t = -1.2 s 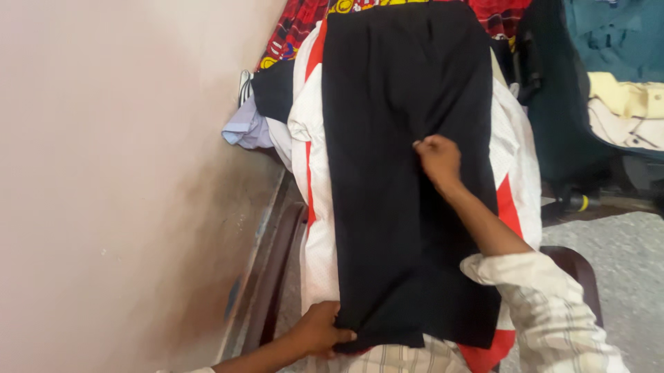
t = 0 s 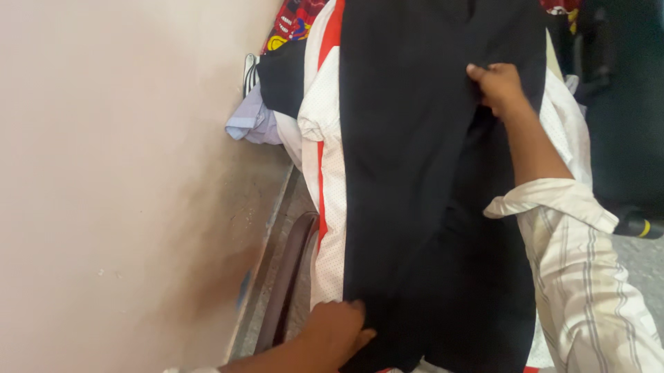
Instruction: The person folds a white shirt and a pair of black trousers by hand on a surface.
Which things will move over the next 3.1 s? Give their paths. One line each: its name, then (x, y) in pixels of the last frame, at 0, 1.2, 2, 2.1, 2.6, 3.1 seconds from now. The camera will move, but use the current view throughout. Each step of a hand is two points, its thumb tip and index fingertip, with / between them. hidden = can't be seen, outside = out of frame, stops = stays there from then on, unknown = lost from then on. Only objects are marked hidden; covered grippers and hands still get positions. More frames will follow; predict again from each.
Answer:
black trousers: (446, 150) (444, 176) (458, 159) (461, 161) (458, 165) (446, 167)
left hand: (372, 340)/(356, 324) (464, 251)/(464, 218) (472, 109)/(475, 82) (474, 109)/(476, 82) (430, 90)/(424, 62) (395, 115)/(387, 87)
right hand: (470, 67)/(485, 67) (542, 153)/(556, 139) (545, 103)/(563, 99) (556, 109)/(582, 94) (483, 146)/(490, 124) (438, 154)/(453, 120)

